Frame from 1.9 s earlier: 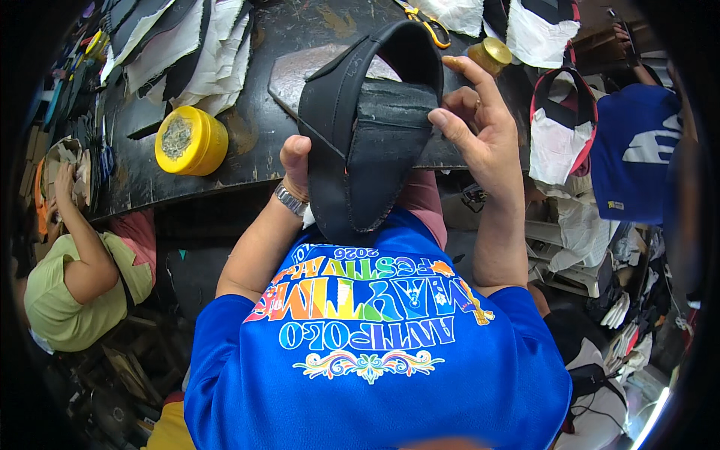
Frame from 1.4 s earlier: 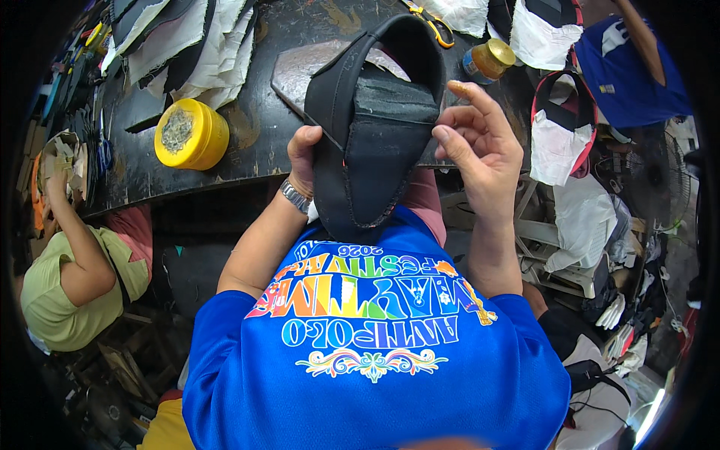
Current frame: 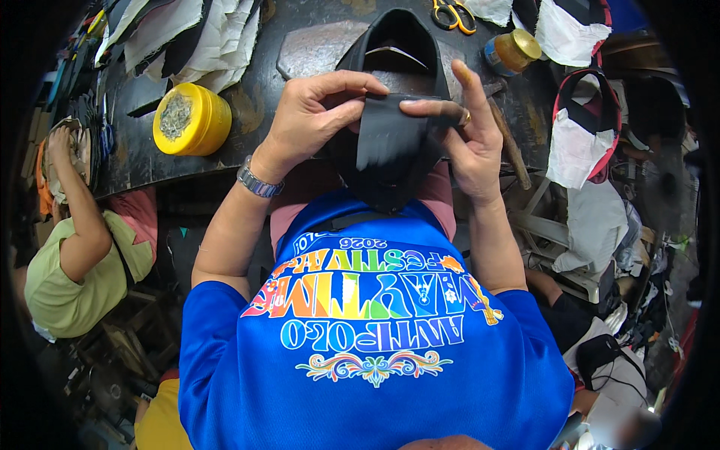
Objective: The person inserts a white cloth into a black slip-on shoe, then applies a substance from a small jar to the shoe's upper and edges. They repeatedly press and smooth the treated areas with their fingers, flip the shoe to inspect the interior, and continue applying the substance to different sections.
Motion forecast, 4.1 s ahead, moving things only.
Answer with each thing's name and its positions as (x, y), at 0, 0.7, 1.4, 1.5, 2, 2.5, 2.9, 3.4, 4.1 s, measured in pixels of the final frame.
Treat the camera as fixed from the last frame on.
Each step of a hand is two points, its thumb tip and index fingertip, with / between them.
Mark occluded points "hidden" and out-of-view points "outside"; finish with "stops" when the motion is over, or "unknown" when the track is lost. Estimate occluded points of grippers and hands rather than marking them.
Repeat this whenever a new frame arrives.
left hand: (364, 104)/(379, 91) (379, 122)/(373, 88) (380, 123)/(378, 90) (380, 120)/(379, 91) (379, 117)/(380, 92) (375, 116)/(376, 94) (384, 107)/(381, 92) (383, 108)/(382, 93) (399, 101)/(391, 93)
right hand: (432, 122)/(453, 59) (433, 128)/(470, 71) (424, 110)/(445, 64) (424, 109)/(445, 63) (423, 105)/(438, 67) (422, 103)/(434, 68) stops

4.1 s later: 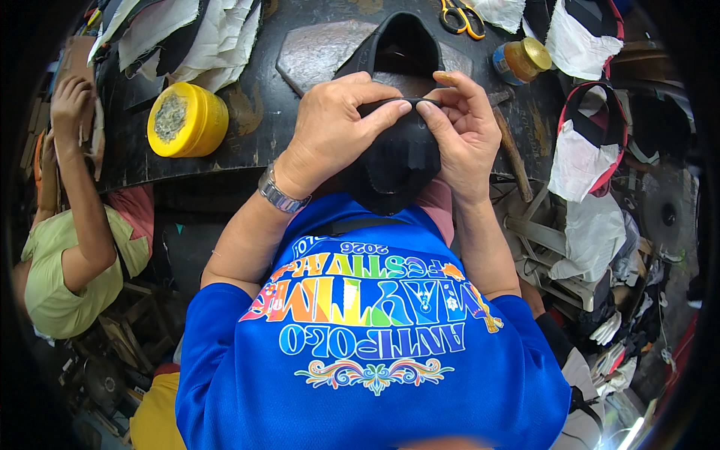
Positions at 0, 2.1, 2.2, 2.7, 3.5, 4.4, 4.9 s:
black slip-on shoe upper with white lining: (401, 124) (380, 121) (340, 132) (361, 111) (380, 113) (374, 113) (388, 122)
wooden-handled hammer: (511, 146) (511, 146) (511, 146) (511, 146) (455, 95) (507, 124) (503, 143)
left hand: (402, 109)/(395, 99) (319, 80)/(332, 62) (282, 83)/(297, 62) (297, 75)/(292, 49) (324, 99)/(321, 33) (318, 85)/(315, 56) (415, 105)/(441, 88)
right hand: (422, 108)/(438, 71) (409, 104)/(398, 82) (420, 112)/(401, 97) (454, 97)/(414, 84) (439, 150)/(440, 105) (503, 146)/(524, 123) (466, 91)/(452, 49)

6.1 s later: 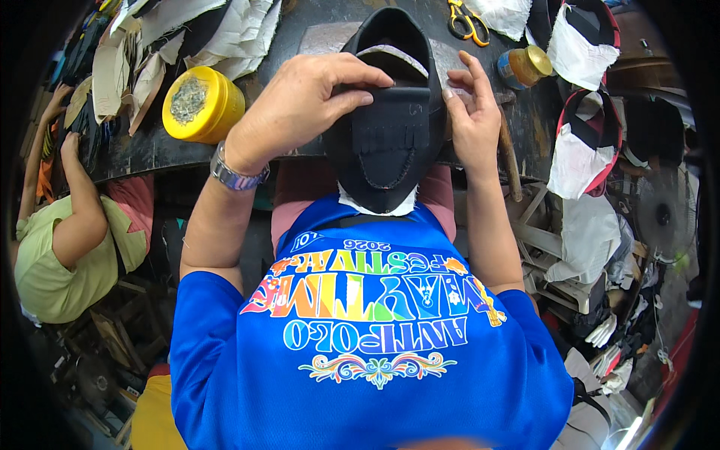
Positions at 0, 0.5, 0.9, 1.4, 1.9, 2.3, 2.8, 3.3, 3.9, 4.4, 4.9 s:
black slip-on shoe upper with white lining: (387, 115) (388, 121) (393, 118) (393, 121) (389, 118) (390, 115) (394, 85) (396, 69) stops
round gold jar lid: (539, 61) (539, 61) (539, 61) (539, 61) (539, 61) (539, 61) (539, 61) (527, 53) (528, 58) (543, 109) (532, 111)
left hand: (363, 97)/(381, 77) (379, 112)/(394, 85) (393, 128)/(393, 107) (378, 149)/(412, 97) (387, 124)/(404, 84) (384, 71)/(376, 106) (375, 54)/(372, 45) (483, 98)/(486, 45) (515, 94)/(511, 58) (514, 103)/(505, 53) (345, 55)/(336, 37)
right hand: (447, 91)/(462, 55) (426, 126)/(446, 82) (418, 139)/(446, 90) (426, 144)/(449, 89) (460, 120)/(463, 70) (460, 103)/(474, 53) (498, 93)/(510, 67) (508, 44)/(532, 46) (513, 51)/(527, 55) (550, 103)/(564, 94) (528, 66)/(530, 61)

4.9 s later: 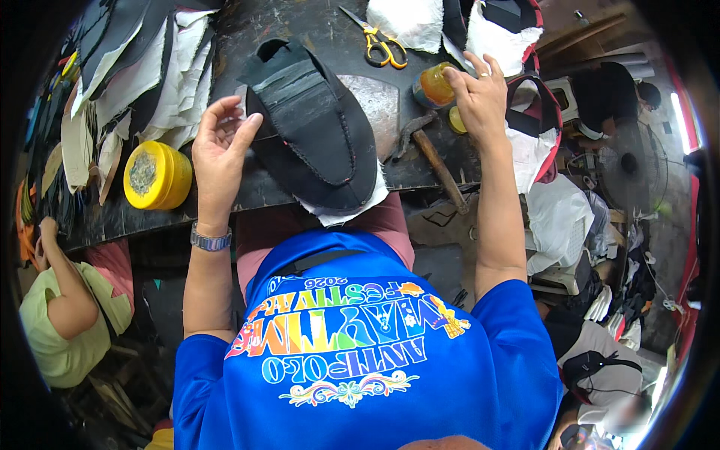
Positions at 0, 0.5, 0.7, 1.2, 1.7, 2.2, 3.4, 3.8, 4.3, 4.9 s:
black slip-on shoe upper with white lining: (312, 126) (312, 130) (314, 126) (307, 128) (290, 145) (303, 140) (310, 138) (310, 140) (312, 137) (317, 134)
left hand: (264, 113)/(256, 97) (300, 96)/(262, 89) (306, 88)/(266, 102) (278, 62)/(306, 68) (277, 61)/(307, 65) (280, 59)/(309, 63) (279, 61)/(312, 66) (281, 61)/(314, 67) (270, 64)/(296, 64) (276, 60)/(306, 62)
right hand: (446, 75)/(451, 69) (455, 96)/(463, 79) (452, 115)/(444, 94) (322, 134)/(331, 89) (287, 166)/(282, 124) (304, 163)/(307, 119) (353, 141)/(345, 117) (359, 143)/(338, 117) (456, 94)/(453, 72) (468, 86)/(461, 76)

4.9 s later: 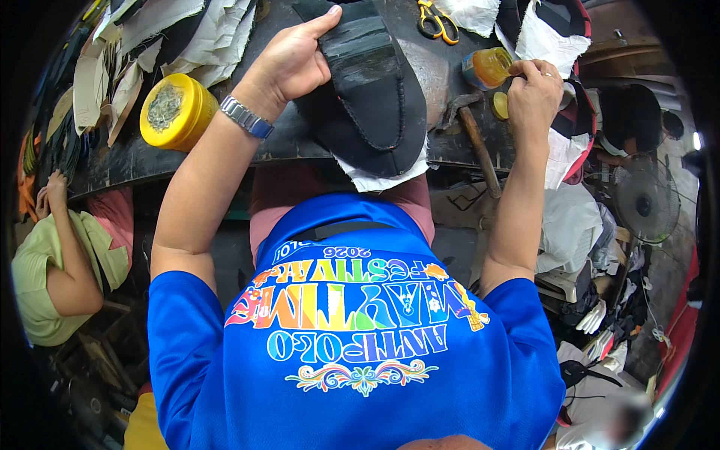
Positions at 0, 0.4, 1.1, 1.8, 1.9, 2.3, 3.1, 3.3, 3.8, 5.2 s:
black slip-on shoe upper with white lining: (367, 90) (359, 91) (363, 88) (362, 85) (360, 84) (354, 81) (344, 79) (335, 79) (340, 84) (336, 94)
left hand: (332, 10)/(362, 18) (334, 9)/(372, 21) (335, 1)/(363, 7) outside/(358, 0) outside outside/(356, 2) outside/(358, 3) outside/(358, 2) outside/(355, 6) outside/(357, 5)
right hand: (517, 75)/(511, 65) (378, 108)/(381, 71) (502, 49)/(503, 57) (457, 79)/(460, 64) (412, 82)/(413, 53) (367, 82)/(381, 42) (335, 83)/(354, 41) (325, 89)/(333, 48) (339, 69)/(365, 27) (328, 78)/(326, 42)

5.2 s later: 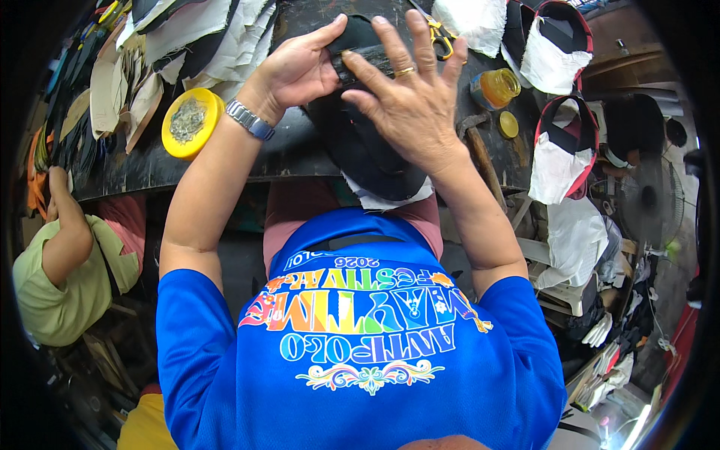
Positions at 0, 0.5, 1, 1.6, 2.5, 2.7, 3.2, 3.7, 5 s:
black slip-on shoe upper with white lining: (351, 115) (367, 107) (372, 110) (365, 112) (369, 114) (369, 114) (353, 61) outside outside
round gold jar lid: (507, 124) (507, 124) (507, 124) (507, 124) (507, 124) (507, 124) (507, 124) (507, 124) (508, 89)
left hand: (333, 18)/(371, 29) (329, 18)/(371, 27) (330, 19)/(369, 31) (327, 20)/(368, 30) (280, 51)/(285, 24) (311, 132)/(283, 95) (341, 99)/(326, 53) (335, 107)/(329, 73) (495, 112)/(496, 69)
right hand: (344, 100)/(343, 65) (372, 88)/(371, 55) (390, 88)/(400, 51) (379, 93)/(384, 51) (458, 138)/(495, 98) (420, 172)/(454, 123) (401, 123)/(420, 78) (361, 30)/(383, 2) (503, 92)/(528, 68)

